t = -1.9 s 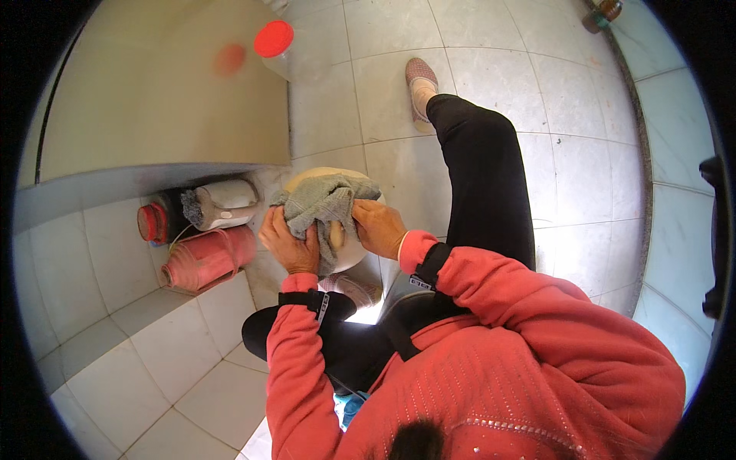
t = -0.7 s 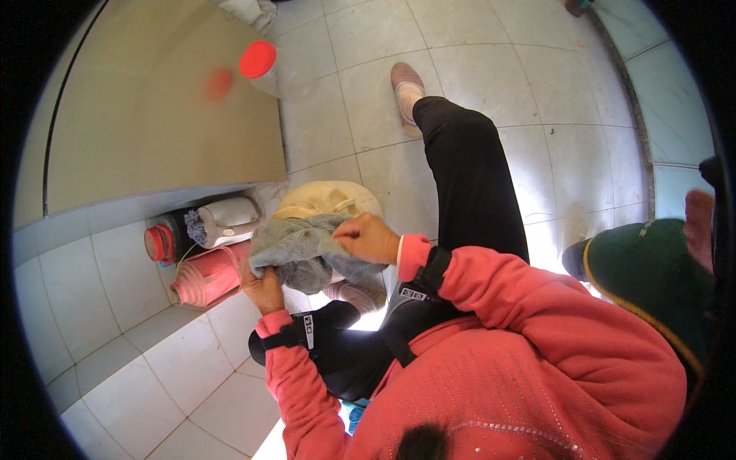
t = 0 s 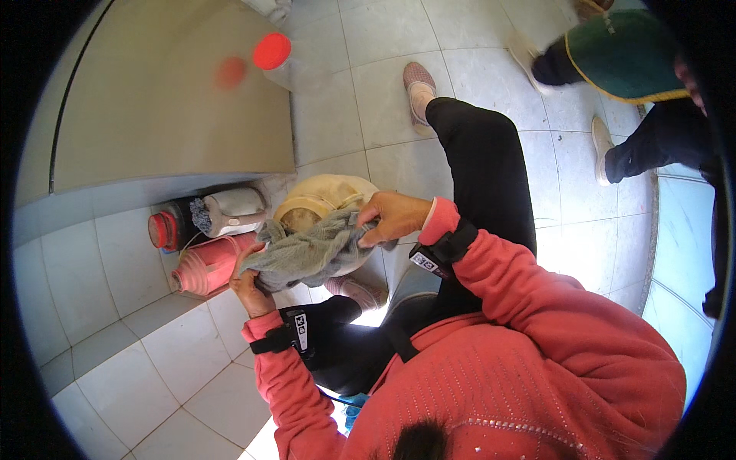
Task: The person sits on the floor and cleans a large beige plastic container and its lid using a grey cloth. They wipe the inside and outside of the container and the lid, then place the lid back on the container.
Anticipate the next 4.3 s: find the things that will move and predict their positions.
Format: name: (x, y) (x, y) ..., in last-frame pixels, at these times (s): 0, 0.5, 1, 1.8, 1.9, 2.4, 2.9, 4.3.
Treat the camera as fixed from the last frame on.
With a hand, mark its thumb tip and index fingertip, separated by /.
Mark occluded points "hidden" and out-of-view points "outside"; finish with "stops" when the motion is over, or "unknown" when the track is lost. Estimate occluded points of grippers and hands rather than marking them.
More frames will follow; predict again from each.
grey cloth: (308, 251) (316, 233) (318, 234) (313, 261) (316, 260) (321, 252) (321, 251) (325, 246)
large beige plastic container: (329, 209) (329, 209) (312, 209) (321, 210) (322, 209) (318, 206) (311, 207) (311, 208)
left hand: (254, 270)/(256, 248) (283, 247)/(270, 223) (297, 241)/(280, 217) (282, 246)/(284, 228) (284, 245)/(285, 228) (289, 242)/(285, 227) stops
right hand: (365, 245)/(362, 238) (339, 190)/(337, 178) (350, 216)/(338, 197) (370, 287)/(366, 282) (368, 278)/(364, 272) (359, 231)/(363, 227) (340, 221)/(335, 213) (340, 217)/(347, 212)

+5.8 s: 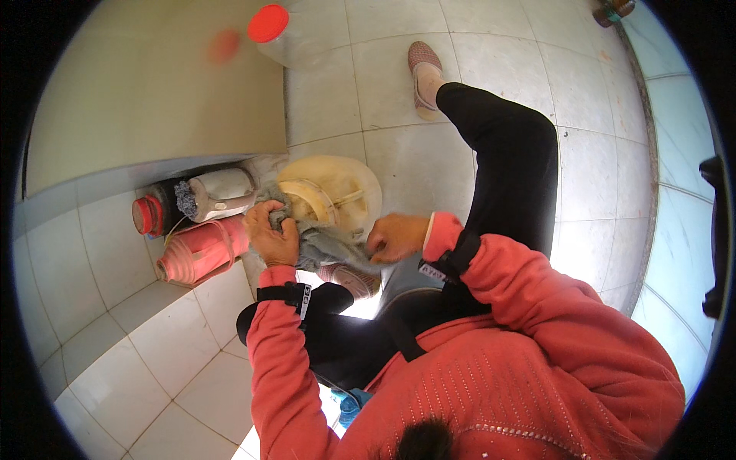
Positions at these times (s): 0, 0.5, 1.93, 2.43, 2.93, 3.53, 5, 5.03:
grey cloth: (322, 244) (326, 236) (320, 237) (322, 237) (320, 236) (319, 230) (276, 201) (273, 201)
large beige plastic container: (329, 200) (326, 198) (323, 196) (325, 195) (318, 195) (310, 194) (306, 220) (305, 220)
right hand: (374, 266)/(379, 254) (353, 209)/(354, 197) (344, 216)/(328, 188) (343, 211)/(327, 181) (343, 208)/(324, 181) (341, 197)/(327, 166) (309, 177)/(272, 179) (308, 175)/(271, 178)

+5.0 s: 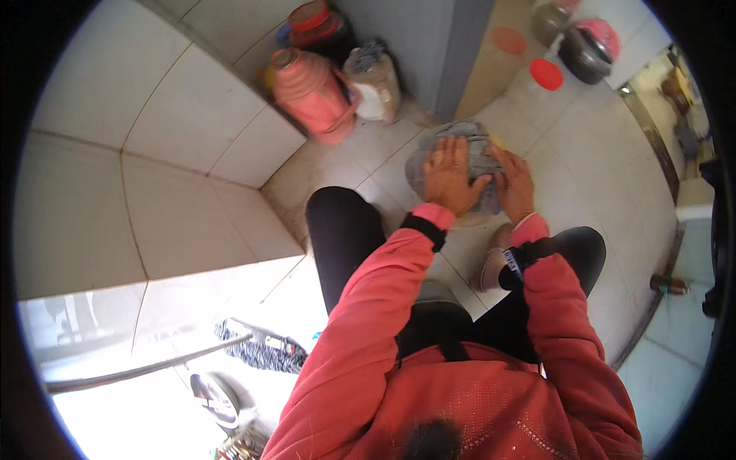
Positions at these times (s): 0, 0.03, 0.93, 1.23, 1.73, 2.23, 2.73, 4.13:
grey cloth: (466, 155) (464, 153) (445, 152) (458, 151) (462, 153) (470, 169) (484, 143) (484, 134)
left hand: (486, 178)/(459, 139) (487, 178)/(460, 138) (479, 189)/(470, 149) (451, 197)/(436, 165) (302, 214)/(286, 183) (301, 338)/(295, 331) (339, 403)/(340, 401) outside
right hand: (500, 173)/(492, 146) (501, 172)/(492, 145) (477, 164)/(481, 132) (470, 163)/(474, 130) (485, 151)/(469, 117) (502, 160)/(489, 134) (504, 132)/(492, 110) (458, 72)/(458, 42)

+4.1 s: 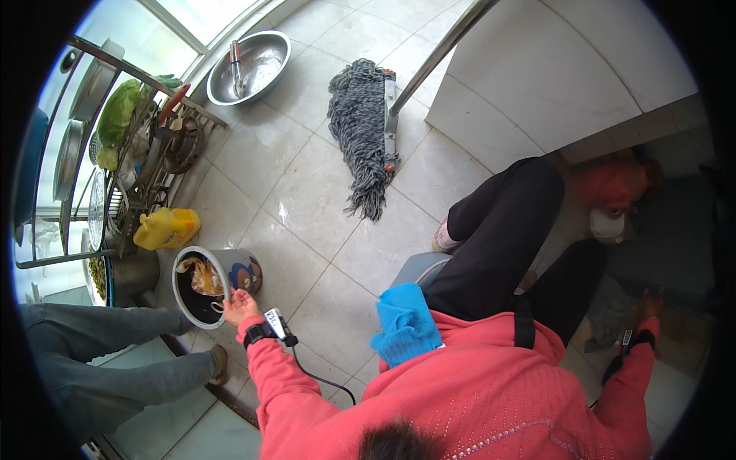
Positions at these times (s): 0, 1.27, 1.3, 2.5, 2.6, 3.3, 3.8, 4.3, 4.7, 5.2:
grey cloth: (609, 313) hidden hidden (608, 298) (611, 298) (625, 304) (614, 308) (617, 309) (608, 323) (606, 320)
grey waste bin with scraps: (216, 284) (285, 273) (285, 273) (285, 273) (285, 273) hidden hidden hidden hidden hidden
left hand: (222, 301)/(226, 293) (388, 325)/(392, 317) (386, 325)/(391, 318) (369, 299)/(370, 299) (367, 283)/(368, 285) (640, 143)/(625, 129) (649, 237)/(646, 239) (633, 271)/(631, 266) (620, 296)/(620, 292) (623, 294)/(620, 289)
right hand: (649, 289)/(661, 286) (651, 207)/(659, 192) (651, 206)/(660, 192) (629, 292)/(644, 285) (625, 312)/(640, 307) (618, 311)/(634, 319) (615, 326)/(627, 312) (609, 328)/(622, 312) (606, 329)/(617, 314) (612, 323)/(621, 322)

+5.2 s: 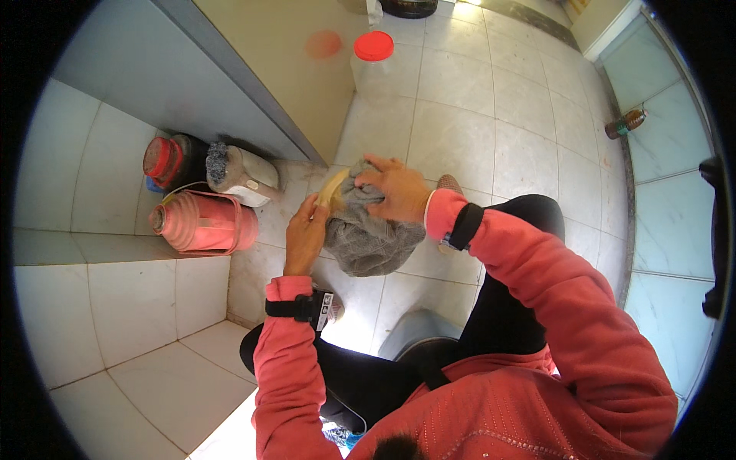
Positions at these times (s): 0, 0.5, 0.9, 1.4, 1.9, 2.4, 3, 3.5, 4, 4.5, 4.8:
grey cloth: (370, 228) (415, 164) (391, 148) (365, 204) (366, 208) (378, 195) (388, 225) (411, 241) (416, 244) (395, 204) (390, 236)
large beige plastic container: (354, 216) (367, 213) (367, 213) (367, 213) (353, 222) (348, 212) (339, 247) (341, 247) (348, 255) (346, 261) (347, 265)
left hand: (323, 205)/(319, 196) (320, 212)/(303, 201) (343, 230)/(329, 199) (322, 238)/(318, 229) (371, 269)/(365, 261) (345, 241)/(344, 235) (358, 236)/(354, 233) (359, 229)/(354, 225) (388, 237)/(386, 230) (375, 254)/(361, 229) (384, 278)/(347, 238)
right hand: (370, 205)/(360, 180) (445, 110)/(438, 100) (425, 105)/(409, 94) (358, 234)/(339, 210) (367, 213)/(350, 198) (383, 211)/(364, 194) (389, 237)/(376, 222) (403, 237)/(392, 222) (410, 236)/(410, 224) (387, 189)/(391, 172) (389, 244)/(387, 226)

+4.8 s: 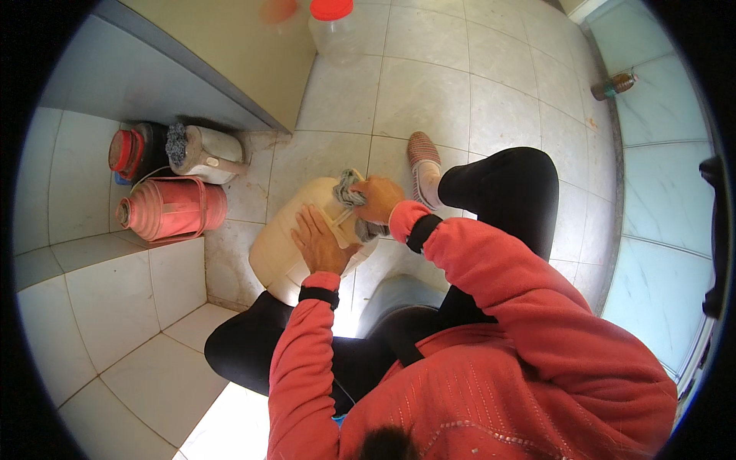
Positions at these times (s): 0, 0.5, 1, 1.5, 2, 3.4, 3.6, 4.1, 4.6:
grey cloth: (357, 200) (339, 207) (372, 203) (365, 191) (392, 194) (332, 208) (336, 201) (333, 196) (328, 188)
large beige plastic container: (308, 236) (308, 235) (309, 233) (304, 228) (302, 227) (290, 235) stops
left hand: (354, 245)/(312, 206) (339, 240)/(310, 204) (352, 246)/(310, 202) (350, 247)/(317, 194) (342, 251)/(310, 196) (344, 256)/(317, 208) (344, 254)/(316, 205) (347, 245)/(313, 198) (343, 247)/(308, 195)
right hand: (356, 209)/(353, 190) (337, 227)/(331, 207) (368, 211)/(370, 196) (367, 208)/(365, 196) (380, 160)/(376, 159) (327, 198)/(323, 180) (338, 218)/(332, 200) (337, 191)/(334, 174) (333, 203)/(335, 187)

